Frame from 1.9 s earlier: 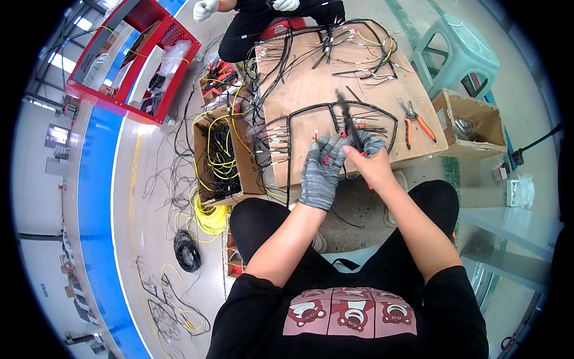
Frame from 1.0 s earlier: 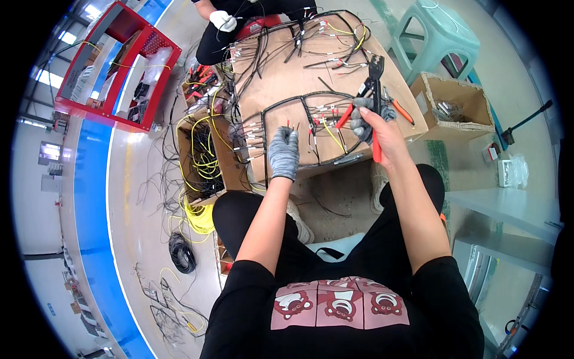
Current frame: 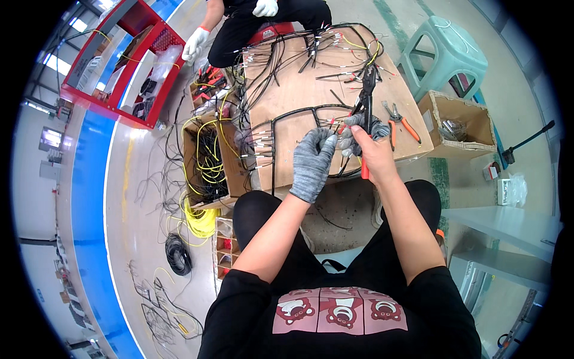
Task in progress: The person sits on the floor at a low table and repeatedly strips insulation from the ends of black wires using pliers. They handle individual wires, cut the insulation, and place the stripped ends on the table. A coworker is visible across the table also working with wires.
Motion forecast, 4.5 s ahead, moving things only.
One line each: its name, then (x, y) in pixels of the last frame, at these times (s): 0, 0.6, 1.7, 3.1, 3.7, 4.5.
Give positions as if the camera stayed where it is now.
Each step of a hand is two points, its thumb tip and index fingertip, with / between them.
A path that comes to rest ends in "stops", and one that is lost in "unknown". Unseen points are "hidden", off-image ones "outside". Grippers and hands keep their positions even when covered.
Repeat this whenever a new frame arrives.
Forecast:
black crimping pliers with red handles: (367, 109) (355, 120) (360, 113) (353, 116) (349, 118) (393, 250)
right hand: (355, 125)/(349, 125) (343, 137)/(339, 136) (349, 126)/(349, 131) (345, 132)/(342, 135) (345, 136)/(342, 137) (398, 270)/(399, 254)

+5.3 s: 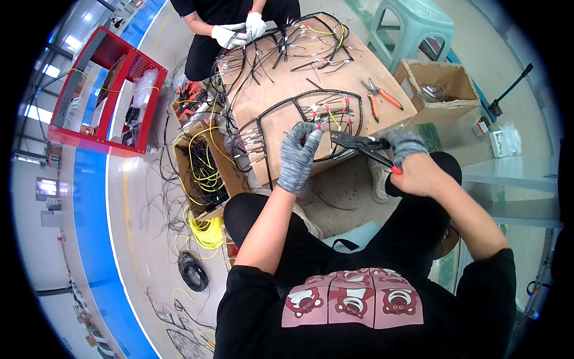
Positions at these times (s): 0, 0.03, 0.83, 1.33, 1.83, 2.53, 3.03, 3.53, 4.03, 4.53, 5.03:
black crimping pliers with red handles: (366, 147) (364, 144) (352, 132) (351, 130) (346, 135) (338, 97) (296, 118) (344, 83) (377, 80) (354, 65) (349, 68)
left hand: (318, 133)/(318, 131) (319, 132)/(319, 131) (322, 135)/(320, 131) (322, 135)/(319, 133) (318, 132)/(317, 133) (264, 131)/(275, 125) (286, 126)/(296, 115) (226, 196)/(223, 191) (251, 280)/(249, 279) (226, 257)/(224, 254) (285, 136)/(286, 133)
right hand: (397, 172)/(388, 140) (395, 163)/(387, 131) (386, 145)/(376, 111) (384, 137)/(373, 117) (371, 146)/(366, 133) (339, 124)/(341, 124) (303, 138)/(302, 125) (345, 117)/(345, 108) (376, 100)/(374, 93) (353, 91)/(353, 79) (351, 93)/(350, 91)

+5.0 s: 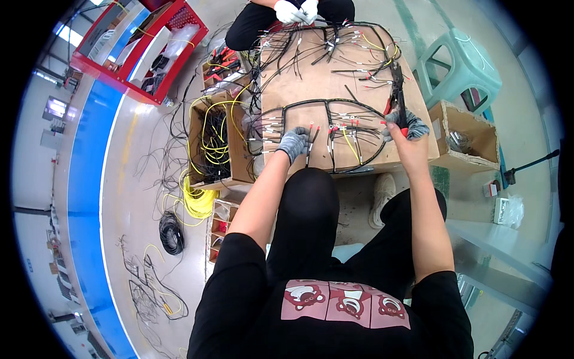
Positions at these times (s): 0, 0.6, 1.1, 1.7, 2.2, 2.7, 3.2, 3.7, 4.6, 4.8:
black crimping pliers with red handles: (398, 97) (386, 94) (389, 106) (368, 117) (370, 119) (362, 121) (369, 118) (357, 124) (447, 158) (388, 251)
black wire harness: (326, 126) (331, 126) (331, 128) (336, 128) (338, 128) (340, 128) (338, 126) stops
left hand: (308, 134)/(311, 131) (333, 150)/(333, 148) (327, 155)/(327, 154) (342, 152)/(342, 146) (355, 155)/(352, 151) (361, 159)/(358, 152) (360, 158)/(359, 150) (358, 162)/(356, 160) (345, 150)/(344, 152) (345, 146)/(345, 146)
right hand: (390, 122)/(391, 119) (381, 122)/(379, 120) (384, 134)/(383, 129) (368, 147)/(368, 141) (372, 146)/(376, 137) (378, 148)/(378, 141) (376, 148)/(381, 136) (374, 151)/(374, 144) (435, 187)/(455, 157) (396, 272)/(391, 264)

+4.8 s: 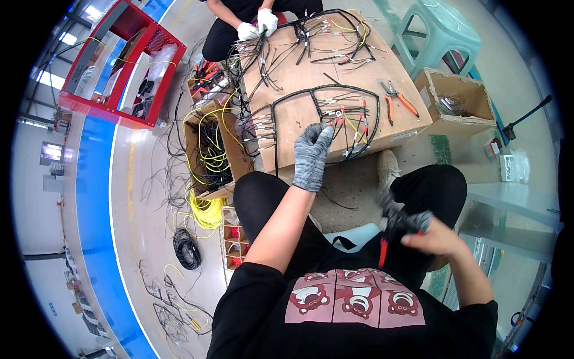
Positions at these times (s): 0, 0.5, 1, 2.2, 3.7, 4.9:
black crimping pliers with red handles: (394, 223) (389, 235) (364, 138) (359, 138) (391, 79) (399, 229)
left hand: (330, 129)/(331, 129) (327, 129)/(329, 127) (331, 131)/(331, 129) (334, 132)/(334, 132) (316, 166)/(309, 161) (300, 152)/(306, 155)
right hand: (406, 243)/(400, 236) (396, 261)/(380, 245) (391, 168)/(392, 145) (381, 153)/(381, 141) (399, 94)/(401, 98) (390, 239)/(388, 243)

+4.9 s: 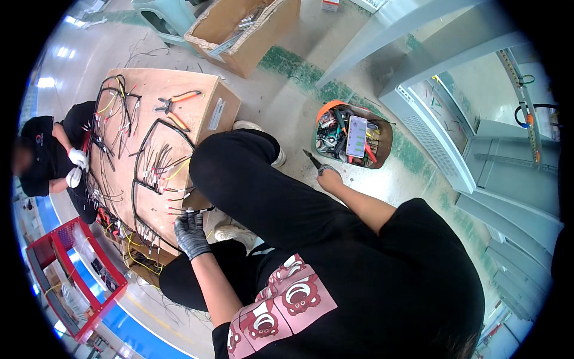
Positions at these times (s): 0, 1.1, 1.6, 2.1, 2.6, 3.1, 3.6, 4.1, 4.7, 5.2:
black wire harness: (157, 184) (146, 173) (146, 180) (152, 175) (155, 175) (158, 156) (153, 167) stops
smartphone: (357, 136) (354, 138) (355, 130) (347, 135) (331, 137) (318, 110) (292, 60) (190, 291) (259, 292) (252, 290)
left hand: (176, 220)/(182, 216) (169, 195)/(179, 183) (199, 191)/(196, 186) (208, 190)/(202, 179) (225, 183)/(226, 173) (207, 125)/(203, 123) (196, 158)/(190, 147) (180, 316)/(174, 291) (248, 298)/(253, 286) (241, 298)/(248, 284)
right hand: (318, 177)/(323, 179) (366, 149)/(369, 152) (344, 141)/(352, 147) (338, 137)/(348, 149) (330, 139)/(338, 146) (337, 135)/(339, 142) (290, 92)/(289, 64) (205, 313)/(174, 299) (193, 279)/(177, 273) (192, 273)/(177, 268)

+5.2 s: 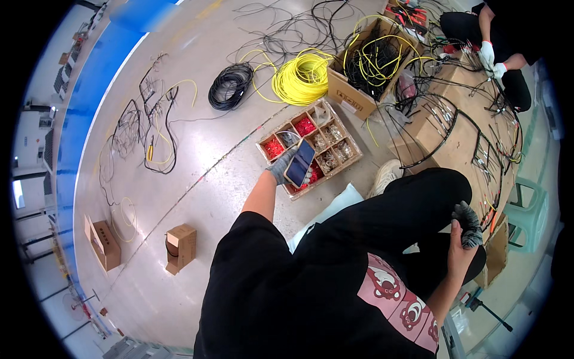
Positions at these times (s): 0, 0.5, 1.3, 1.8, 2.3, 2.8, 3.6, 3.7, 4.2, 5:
smartphone: (300, 163) (311, 156) (308, 143) (312, 141) (303, 142) (303, 144) (293, 144) (300, 144) (322, 157) (412, 216)
orange-handled wire strippers: (489, 215) (489, 215) (489, 215) (489, 215) (489, 215) (489, 215) (487, 218) (489, 217) (524, 237) (479, 249)
left hand: (297, 146)/(309, 160) (310, 142)/(316, 155) (300, 131)/(306, 138) (309, 140)/(307, 137) (306, 149)/(304, 133) (304, 159)/(301, 141) (303, 161)/(298, 142) (312, 155)/(307, 131) (414, 134)/(419, 120) (488, 243)/(494, 235)
right hand: (456, 221)/(464, 206) (457, 224)/(465, 210) (467, 232)/(475, 223) (475, 249)/(482, 240) (483, 265)/(488, 260) (499, 252)/(501, 250) (486, 233)/(486, 233) (489, 230)/(489, 230) (516, 241)/(512, 242) (512, 251)/(515, 229)

